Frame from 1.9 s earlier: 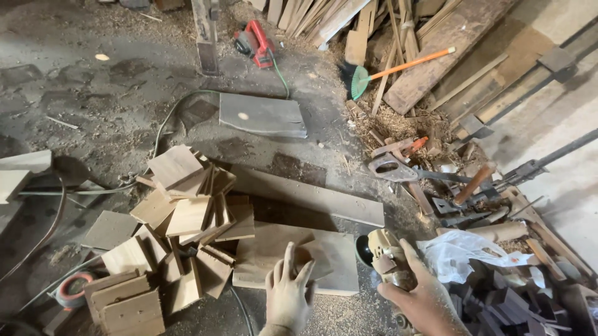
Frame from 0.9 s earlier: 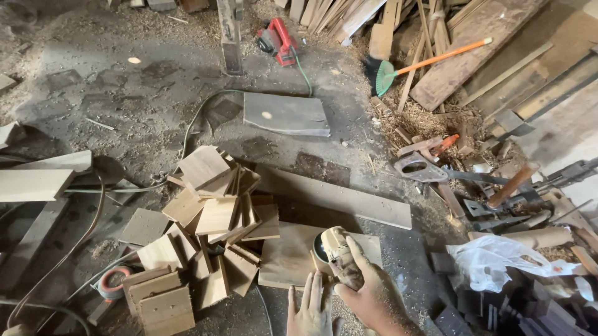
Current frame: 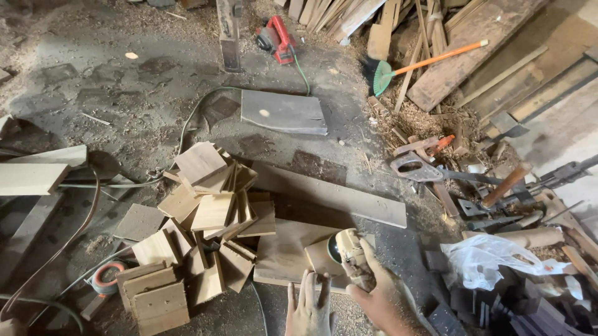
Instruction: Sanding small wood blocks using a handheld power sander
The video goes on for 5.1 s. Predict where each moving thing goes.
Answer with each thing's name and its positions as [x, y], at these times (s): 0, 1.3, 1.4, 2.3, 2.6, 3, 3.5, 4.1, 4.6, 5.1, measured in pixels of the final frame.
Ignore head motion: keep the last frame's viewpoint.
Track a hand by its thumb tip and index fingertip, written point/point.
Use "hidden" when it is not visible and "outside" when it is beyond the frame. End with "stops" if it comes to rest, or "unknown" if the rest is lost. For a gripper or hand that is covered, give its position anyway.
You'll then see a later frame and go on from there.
beige handheld disc sander: [353, 259] [388, 250] [393, 255] [397, 261] [375, 259] [366, 257] [342, 254] [403, 258] [408, 269] [397, 259]
small square wood block: [325, 259] [327, 260] [327, 261] [337, 262] [339, 262] [341, 261] [339, 258] [335, 252] [337, 256] [347, 259]
left hand: [334, 317]/[326, 274] [330, 295]/[320, 272] [327, 284]/[312, 256] [353, 292]/[325, 264] [359, 322]/[343, 281] [356, 327]/[344, 281] [358, 318]/[343, 279] [352, 313]/[336, 274] [330, 265]/[315, 239] [341, 301]/[343, 273]
right hand: [356, 291]/[364, 241] [385, 279]/[401, 231] [387, 284]/[408, 237] [389, 290]/[412, 246] [373, 290]/[388, 243] [363, 287]/[378, 239] [346, 287]/[354, 236] [393, 287]/[418, 240] [398, 297]/[421, 255] [390, 289]/[412, 244]

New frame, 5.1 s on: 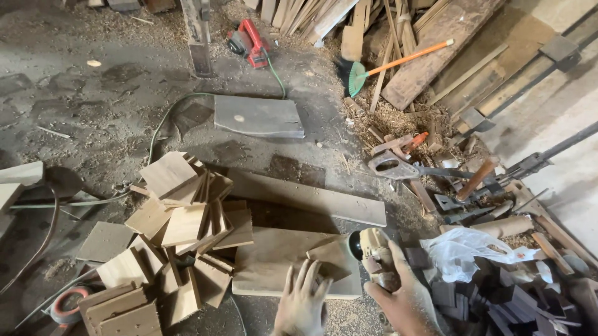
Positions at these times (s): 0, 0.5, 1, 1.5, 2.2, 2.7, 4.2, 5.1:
beige handheld disc sander: [377, 259] [349, 263] [343, 263] [371, 260] [347, 267] [356, 265] [392, 262] [362, 267]
left hand: [324, 303]/[326, 274] [347, 322]/[332, 286] [342, 328]/[331, 285] [348, 324]/[332, 281] [345, 319]/[330, 281] [348, 324]/[330, 281] [324, 287]/[314, 259] [330, 308]/[334, 284]
right hand: [370, 289]/[392, 244] [350, 295]/[360, 244] [342, 292]/[355, 242] [367, 290]/[384, 243] [350, 300]/[357, 248] [355, 294]/[371, 243] [383, 291]/[406, 249] [359, 299]/[375, 251]

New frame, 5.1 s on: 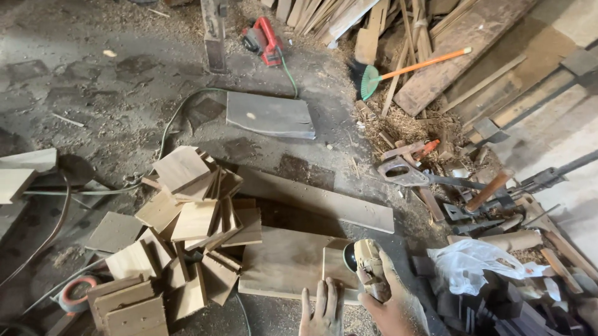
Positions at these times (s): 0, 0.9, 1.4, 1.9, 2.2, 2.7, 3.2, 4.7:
beige handheld disc sander: [370, 269] [394, 268] [415, 275] [422, 263] [405, 269] [400, 270] [377, 265] [358, 256]
small square wood block: [180, 168] [180, 168] [180, 168] [180, 168] [180, 168] [187, 156] [323, 270] [316, 261]
left hand: [336, 309]/[341, 286] [351, 323]/[335, 283] [340, 283]/[326, 261] [348, 298]/[354, 288] [243, 183]/[206, 173] [202, 165]/[191, 161] [320, 281]/[319, 264] [316, 269]/[316, 261]
right hand: [367, 301]/[384, 253] [383, 291]/[410, 247] [404, 304]/[430, 265] [411, 296]/[439, 247] [397, 307]/[423, 258] [421, 257]/[400, 268] [369, 298]/[389, 253] [353, 288]/[367, 231]

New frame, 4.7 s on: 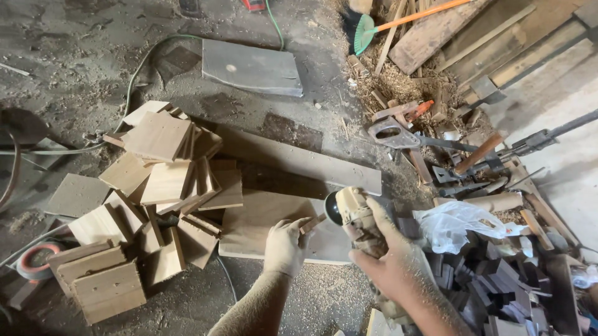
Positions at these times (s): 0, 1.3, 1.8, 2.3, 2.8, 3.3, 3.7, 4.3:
beige handheld disc sander: [361, 224] [347, 227] [353, 222] [354, 222] [391, 221] [374, 221] [351, 229] [362, 226]
right hand: [354, 256]/[372, 198] [347, 260]/[358, 197] [353, 253]/[367, 193] [353, 250]/[366, 190] [384, 251]/[406, 197] [370, 257]/[390, 195] [354, 268]/[364, 204] [359, 257]/[378, 196]

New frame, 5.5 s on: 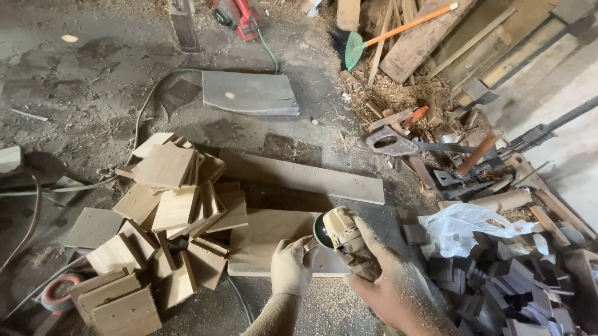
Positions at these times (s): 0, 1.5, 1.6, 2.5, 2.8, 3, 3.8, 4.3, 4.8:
beige handheld disc sander: [349, 244] [377, 234] [375, 236] [361, 235] [338, 243] [351, 239] [356, 232] [361, 231] [382, 233]
small square wood block: [311, 248] [322, 243] [322, 244] [316, 245] [309, 251] [311, 248] [313, 244] [314, 242] [316, 239]
right hand: [353, 280]/[359, 220] [375, 270]/[390, 211] [374, 272]/[387, 214] [362, 267]/[370, 209] [348, 281]/[348, 218] [351, 270]/[361, 208] [355, 265]/[367, 205] [360, 259]/[373, 200] [378, 265]/[395, 211]

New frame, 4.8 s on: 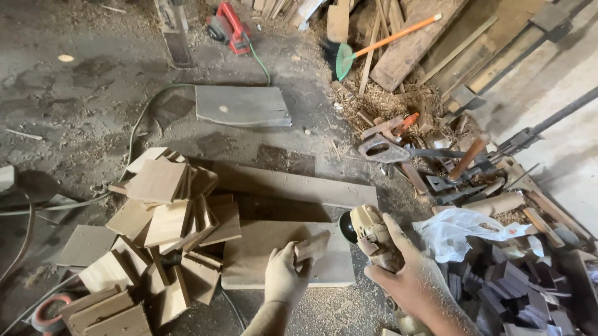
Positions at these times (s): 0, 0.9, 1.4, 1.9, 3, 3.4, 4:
beige handheld disc sander: [376, 240] [342, 252] [352, 243] [336, 249] [363, 245] [348, 251] [381, 244]
small square wood block: [312, 247] [308, 256] [311, 252] [306, 256] [318, 253] [313, 256] [325, 254]
right hand: [373, 273]/[389, 218] [344, 287]/[355, 223] [351, 277]/[363, 215] [341, 284]/[348, 222] [360, 282]/[374, 222] [348, 290]/[361, 226] [370, 274]/[393, 219]

